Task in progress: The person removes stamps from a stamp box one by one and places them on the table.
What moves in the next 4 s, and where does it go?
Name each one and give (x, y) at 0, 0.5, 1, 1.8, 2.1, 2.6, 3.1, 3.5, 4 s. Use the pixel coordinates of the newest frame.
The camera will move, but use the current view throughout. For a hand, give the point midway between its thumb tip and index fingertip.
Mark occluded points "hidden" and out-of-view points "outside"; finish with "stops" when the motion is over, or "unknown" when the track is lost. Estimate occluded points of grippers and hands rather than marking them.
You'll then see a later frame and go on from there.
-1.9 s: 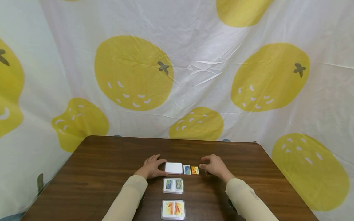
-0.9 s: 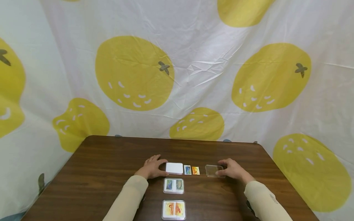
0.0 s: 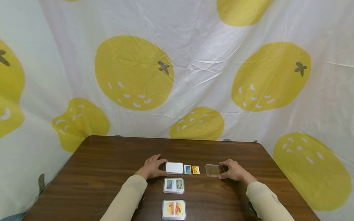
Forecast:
clear plastic box lid: (215, 170) (215, 169) (210, 166) (191, 162) (184, 162) (177, 163) (176, 164) stops
right hand: (218, 167) (218, 166) (214, 164) (196, 159) (189, 159) (183, 159) (182, 162) stops

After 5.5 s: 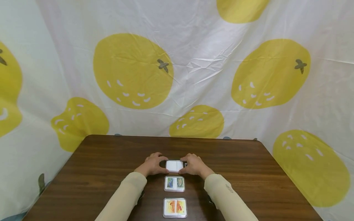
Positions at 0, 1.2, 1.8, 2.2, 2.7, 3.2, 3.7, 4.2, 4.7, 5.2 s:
left hand: (171, 162) (170, 162) (168, 162) (166, 162) (167, 163) (166, 166) (167, 171) (169, 176) (170, 180) (170, 180)
right hand: (181, 163) (182, 162) (186, 160) (188, 158) (188, 159) (189, 162) (188, 167) (185, 174) (184, 178) (182, 180)

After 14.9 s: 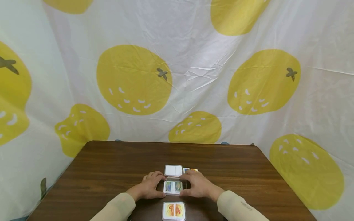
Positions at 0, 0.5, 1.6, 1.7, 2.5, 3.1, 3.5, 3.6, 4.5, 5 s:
clear plastic box lid: (176, 184) (186, 183) (216, 186) (220, 186) (223, 188) stops
right hand: (182, 180) (191, 178) (218, 181) (222, 182) (225, 184) (224, 184) (222, 179) (220, 177) (201, 164) (196, 164)

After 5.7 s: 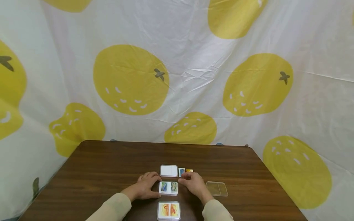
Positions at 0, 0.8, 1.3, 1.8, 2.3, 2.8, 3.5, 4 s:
olive-green stamp with white border: (174, 187) (174, 187) (174, 187) (174, 186) (174, 186) (175, 186) (182, 183) (185, 188)
right hand: (182, 174) (179, 178) (178, 179) (179, 179) (179, 179) (180, 179) (187, 178) (191, 181)

